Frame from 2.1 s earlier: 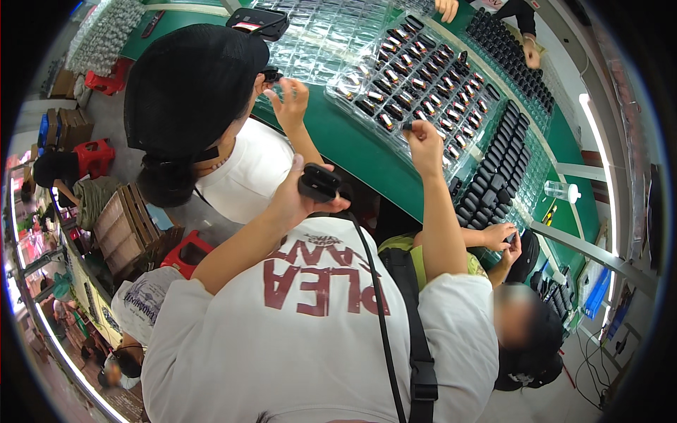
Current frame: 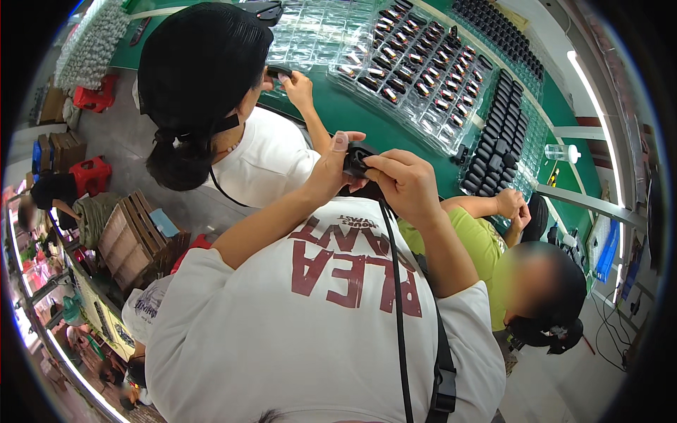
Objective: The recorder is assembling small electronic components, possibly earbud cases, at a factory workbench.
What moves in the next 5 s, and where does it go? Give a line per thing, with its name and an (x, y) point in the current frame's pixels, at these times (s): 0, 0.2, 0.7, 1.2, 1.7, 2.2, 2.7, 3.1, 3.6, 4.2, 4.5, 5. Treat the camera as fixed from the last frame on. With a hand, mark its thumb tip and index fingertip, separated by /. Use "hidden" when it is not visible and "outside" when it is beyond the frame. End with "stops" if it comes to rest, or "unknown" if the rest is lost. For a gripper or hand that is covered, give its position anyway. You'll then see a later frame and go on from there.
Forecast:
black earbud case: (357, 161) (359, 160) (370, 155) (369, 150) (368, 179) (379, 170) (374, 158) (508, 167) hidden hidden hidden hidden
black earbud case: hidden hidden hidden hidden hidden hidden hidden hidden hidden (491, 64) (405, 75) (335, 155)
left hand: (337, 131)/(362, 138) (337, 131)/(363, 137) (360, 143)/(363, 157) (363, 156)/(366, 149) (353, 183)/(365, 158) (364, 184)/(372, 163) (368, 164)/(360, 152) (351, 166)/(349, 162) (364, 160)/(361, 160) (358, 153)/(355, 154) (333, 101)/(365, 120) (317, 127)/(353, 147)
right hand: (374, 169)/(369, 159) (370, 173)/(365, 162) (373, 173)/(370, 164) (392, 163)/(399, 145) (380, 184)/(373, 159) (382, 179)/(378, 166) (387, 157)/(385, 141) (499, 164)/(504, 170) (488, 86)/(492, 86) (485, 61)/(486, 68) (420, 84)/(416, 81) (371, 138)/(364, 126)

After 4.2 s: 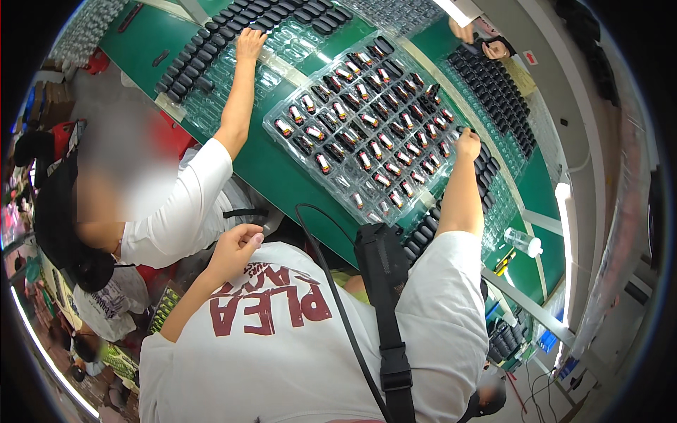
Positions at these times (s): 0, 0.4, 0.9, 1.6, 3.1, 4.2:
black earbud case: (469, 131) (324, 161) (231, 240) (209, 240) (238, 243) (246, 243)
black insert with battery: hidden hidden hidden (329, 148) (262, 247) (236, 258)
left hand: (259, 237)/(260, 232) (233, 188)/(270, 205) (219, 210)/(249, 236) (189, 217)/(223, 233) (212, 217)/(242, 227) (229, 222)/(250, 238)
right hand: (463, 126)/(462, 134) (339, 176)/(336, 169) (260, 238)/(256, 223) (324, 154)/(332, 153) (263, 255)/(262, 244) (239, 274)/(236, 261)

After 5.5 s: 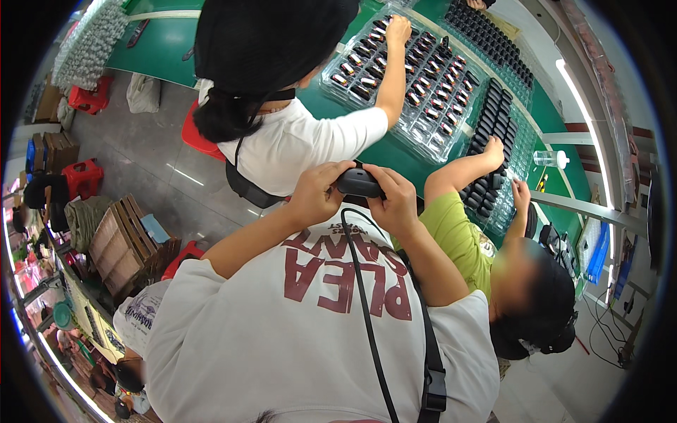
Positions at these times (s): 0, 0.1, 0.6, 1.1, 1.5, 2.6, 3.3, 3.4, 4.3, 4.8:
black earbud case: (359, 183) (357, 185) (363, 168) (477, 135) (491, 144) hidden hidden hidden hidden hidden
black earbud case: hidden hidden hidden hidden hidden (398, 104) (333, 163) (330, 162) (343, 126) (357, 141)
black insert with battery: hidden hidden hidden hidden hidden hidden (387, 94) (386, 96) (396, 122) (378, 155)
left hand: (342, 184)/(352, 163) (342, 185)/(351, 165) (355, 180)/(351, 176) (359, 157)/(351, 154) (354, 158)/(350, 160) (332, 106)/(365, 132) (309, 132)/(347, 150) (303, 134)/(344, 151) (309, 108)/(353, 119) (323, 119)/(365, 131)
right hand: (371, 190)/(365, 167) (368, 190)/(365, 167) (373, 171)/(361, 163) (467, 131)/(474, 133) (492, 142)/(493, 145) (413, 113)/(408, 108) (390, 104)/(391, 99) (388, 101)/(392, 96) (401, 117)/(399, 105) (393, 145)/(382, 151)

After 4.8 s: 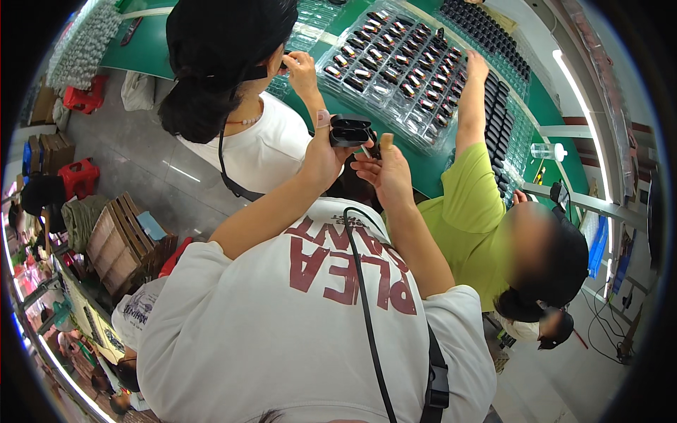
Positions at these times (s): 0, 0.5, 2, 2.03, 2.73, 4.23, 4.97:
black earbud case: (349, 131) (342, 134) (366, 144) (366, 142) (361, 164) (485, 120) hidden
left hand: (314, 110)/(358, 121) (307, 111)/(349, 122) (359, 137)/(352, 150) (359, 138)/(353, 149) (345, 170)/(356, 144) (348, 149)/(344, 148) (341, 154)/(335, 154)
right hand: (387, 135)/(375, 142) (368, 153)/(371, 145) (369, 159)/(368, 149) (369, 159)/(368, 149) (373, 168)/(367, 146) (481, 120)/(487, 122) (389, 28)/(397, 27)

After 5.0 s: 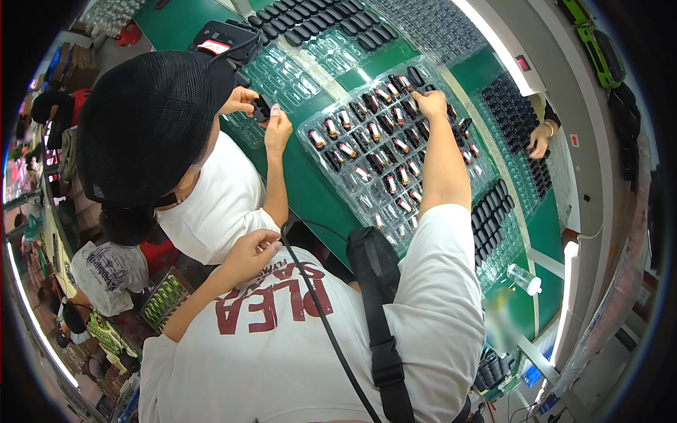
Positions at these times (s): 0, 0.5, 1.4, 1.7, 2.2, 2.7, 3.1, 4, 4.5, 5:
black earbud case: (425, 91) (319, 177) (236, 259) (238, 253) (279, 232) (277, 253) (272, 252) (287, 265) (287, 267) (280, 286)
black insert with battery: hidden hidden (395, 175) (398, 170) (324, 242) (292, 266) (293, 278) (280, 275) hidden hidden
left hand: (276, 245)/(275, 238) (247, 183)/(285, 203) (227, 231)/(259, 258) (223, 227)/(256, 252) (252, 205)/(289, 222) (253, 222)/(284, 242) (255, 225)/(280, 246) (273, 241)/(291, 266) (277, 269)/(283, 266) (267, 283)/(280, 273)
right hand: (411, 94)/(423, 96) (329, 196)/(343, 200) (391, 179)/(399, 179) (392, 176)/(402, 175) (309, 241)/(325, 231) (288, 272)/(296, 263) (301, 287)/(300, 278) (279, 286)/(280, 277) (295, 290)/(306, 285) (289, 293)/(288, 275)

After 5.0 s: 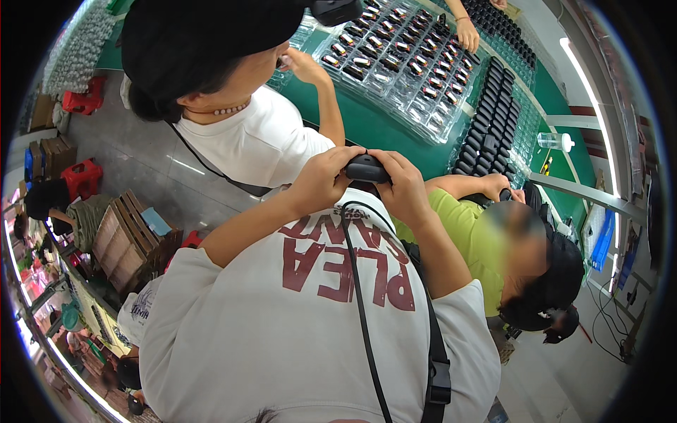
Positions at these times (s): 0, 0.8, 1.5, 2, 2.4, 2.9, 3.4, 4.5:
black earbud case: (366, 169) (361, 148) (498, 137) hidden hidden hidden hidden hidden
black earbud case: hidden hidden hidden hidden (476, 54) (387, 89) (337, 118) (347, 99)
left hand: (352, 174)/(363, 152) (357, 154)/(354, 147) (345, 143)/(344, 143) (345, 138)/(343, 141) (350, 135)/(349, 138) (343, 71)/(383, 102) (313, 91)/(353, 119) (310, 83)/(362, 94)
right hand: (377, 176)/(371, 152) (376, 144)/(369, 132) (499, 136)/(504, 142) (460, 48)/(462, 59) (476, 59)/(479, 64) (407, 98)/(406, 93) (357, 123)/(355, 118) (412, 91)/(408, 88)

